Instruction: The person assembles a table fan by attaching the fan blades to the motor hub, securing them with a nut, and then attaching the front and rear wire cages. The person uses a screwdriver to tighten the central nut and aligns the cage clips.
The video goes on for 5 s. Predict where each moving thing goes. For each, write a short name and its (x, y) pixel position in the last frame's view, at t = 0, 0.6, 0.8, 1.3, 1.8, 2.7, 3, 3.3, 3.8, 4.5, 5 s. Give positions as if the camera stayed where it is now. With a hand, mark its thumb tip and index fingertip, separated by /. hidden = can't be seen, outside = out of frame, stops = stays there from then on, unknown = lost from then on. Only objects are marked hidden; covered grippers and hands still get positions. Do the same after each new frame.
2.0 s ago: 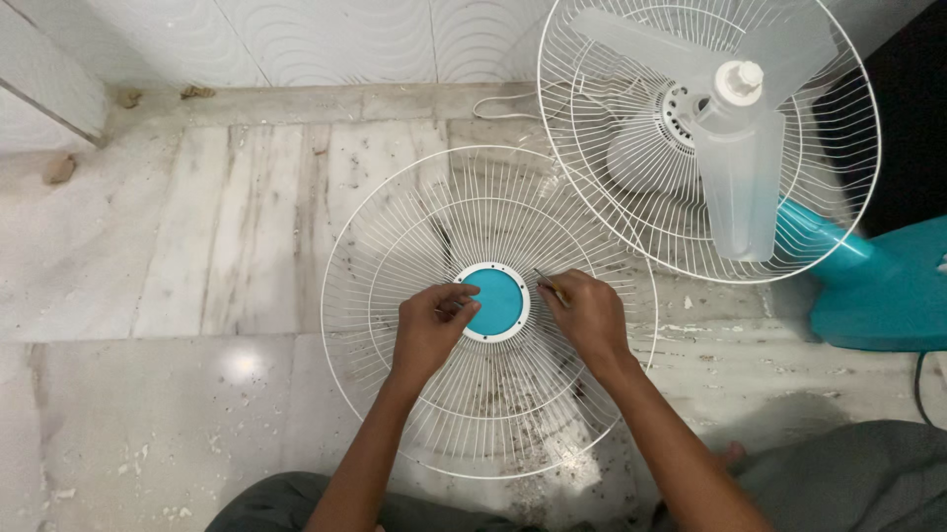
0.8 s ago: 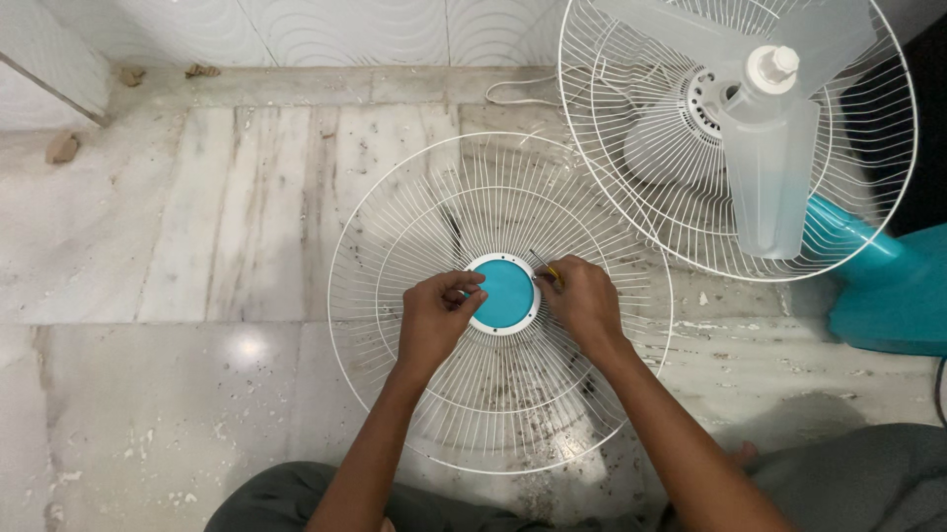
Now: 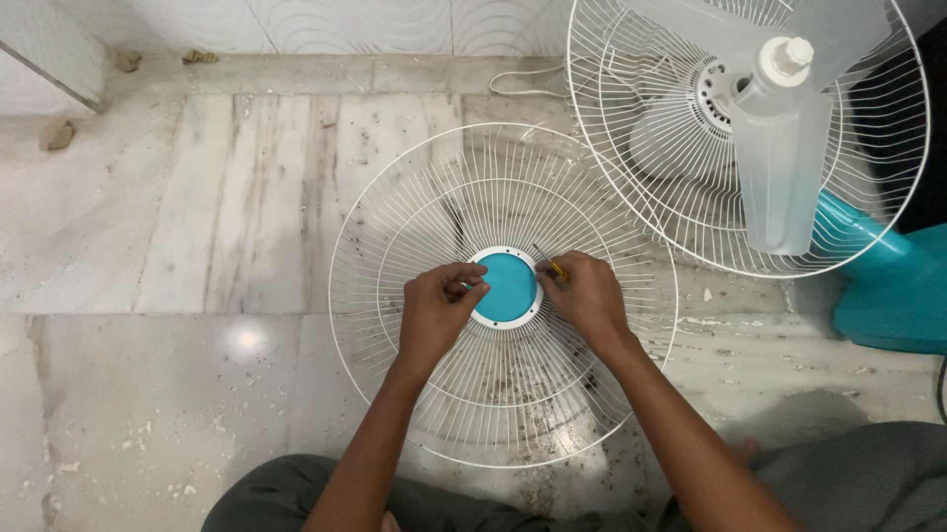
small yellow-handled screwdriver: (553, 266) (546, 269) (547, 271) (545, 273) (591, 279) (587, 312) (582, 306) (581, 307) (576, 313) stops
left hand: (485, 287)/(481, 269) (487, 294)/(483, 287) (487, 298)/(481, 294) (487, 298)/(483, 293) (491, 312)/(492, 299) (495, 316)/(502, 301) (496, 319)/(503, 300) (496, 320)/(502, 298) (495, 304)/(494, 288) (508, 296)/(504, 288) (490, 317)/(488, 307)
right hand: (540, 282)/(540, 269) (540, 279)/(545, 269) (541, 277)/(544, 272) (536, 277)/(540, 273) (564, 280)/(569, 266) (559, 310)/(562, 301) (556, 314)/(563, 305) (555, 317)/(568, 303) (553, 322)/(563, 309) stops

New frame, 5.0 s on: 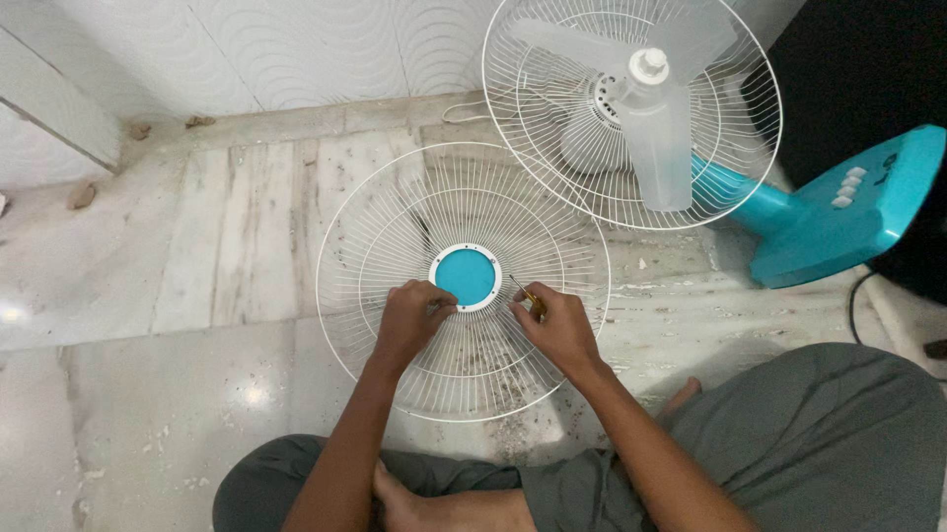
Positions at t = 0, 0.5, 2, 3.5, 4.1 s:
small yellow-handled screwdriver: (530, 300) (528, 298) (492, 304) hidden hidden
right hand: (513, 308)/(517, 300) (514, 307)/(516, 298) (506, 307)/(495, 304) (493, 308)/(493, 310) (477, 306)/(487, 307)

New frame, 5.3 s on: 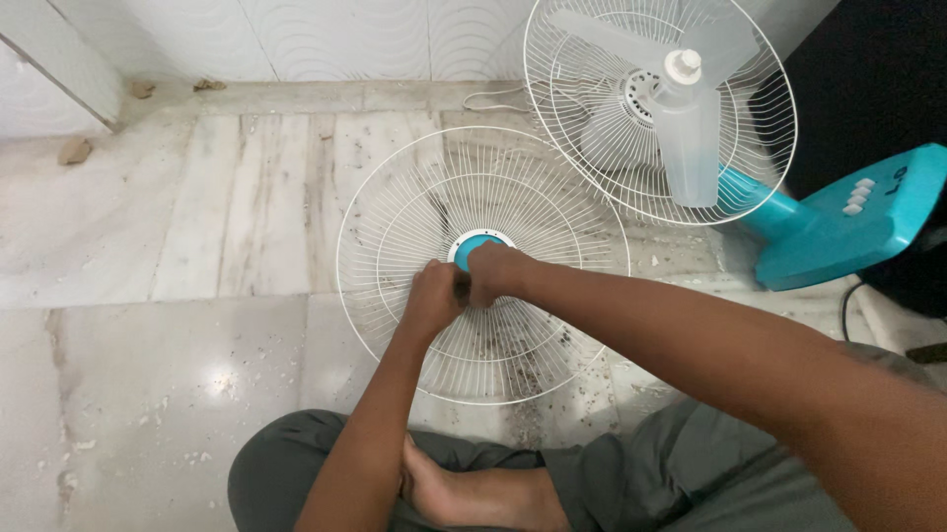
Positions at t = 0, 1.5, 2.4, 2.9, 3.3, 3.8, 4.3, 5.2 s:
right hand: (489, 300)/(493, 287) (503, 287)/(506, 286) (504, 294)/(518, 289) (512, 284)/(524, 286) (497, 287)/(497, 290) (477, 294)/(492, 275) (505, 279)/(494, 277) (486, 294)/(486, 288)

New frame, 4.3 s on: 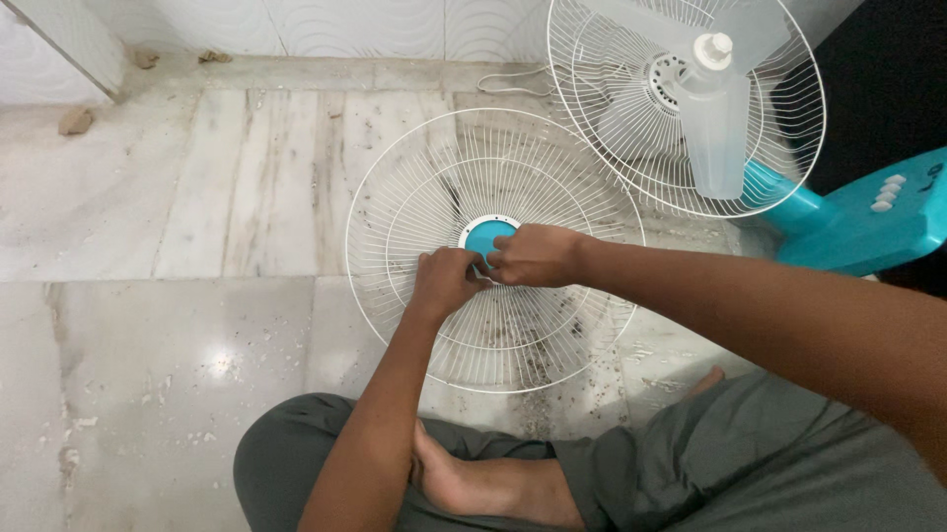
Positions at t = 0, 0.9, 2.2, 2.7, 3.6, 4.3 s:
small yellow-handled screwdriver: hidden hidden (562, 320) (559, 312) (535, 288) (529, 288)
left hand: (490, 289)/(481, 277) (483, 282)/(476, 282) (492, 291)/(477, 272) (516, 298)/(509, 289) stops
right hand: (516, 270)/(503, 268) (495, 284)/(494, 278) (559, 327)/(571, 320) (558, 318)/(568, 311) (544, 290)/(545, 285) (546, 289)/(539, 284)

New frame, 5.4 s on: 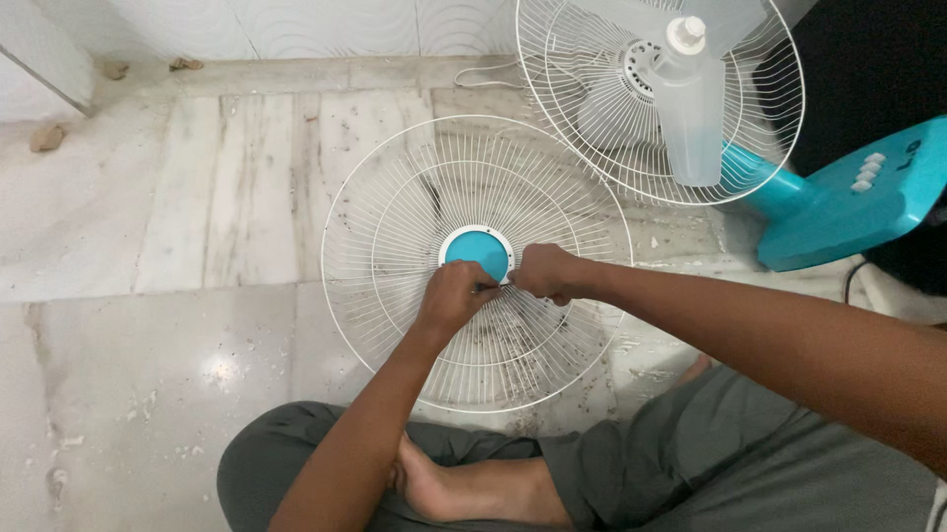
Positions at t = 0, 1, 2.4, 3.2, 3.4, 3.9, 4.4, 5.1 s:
right hand: (512, 281)/(532, 294) (521, 296)/(531, 302) (518, 277)/(527, 285) (521, 278)/(523, 277) (515, 278)/(522, 273) (523, 274)/(526, 274) (526, 289)/(531, 286) (517, 284)/(528, 283)

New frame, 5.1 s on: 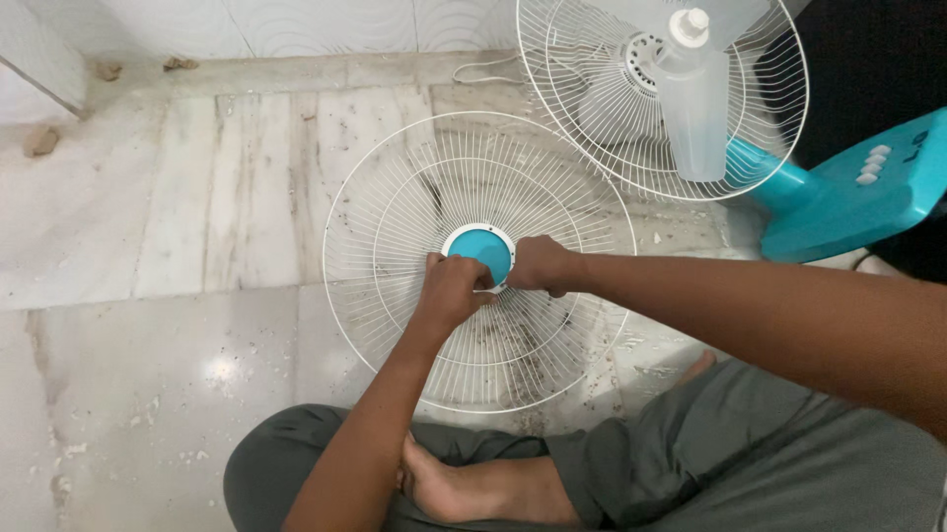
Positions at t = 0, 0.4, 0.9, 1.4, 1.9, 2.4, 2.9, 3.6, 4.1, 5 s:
white wire front fan cage with blue center cap: (479, 259) (476, 260) (477, 261) (475, 259) (478, 257) (478, 261) (477, 261) (468, 252) (466, 253) (460, 254)
small yellow-handled screwdriver: hidden hidden hidden hidden hidden hidden hidden (646, 254) (619, 260) (609, 265)
left hand: (494, 302)/(488, 290) (493, 301)/(486, 288) (492, 302)/(485, 294) (490, 302)/(486, 289) (479, 309)/(483, 288) (478, 311)/(482, 290) (471, 303)/(474, 266) (350, 270)/(331, 277) (327, 272)/(348, 281) (323, 271)/(344, 283)
right hand: (518, 284)/(529, 282) (518, 278)/(523, 277) (513, 290)/(504, 289) (501, 291)/(511, 272) (519, 280)/(530, 280) (524, 287)/(523, 283) (518, 291)/(521, 281) (648, 268)/(649, 243) (623, 255)/(630, 237) (627, 240)/(625, 232)

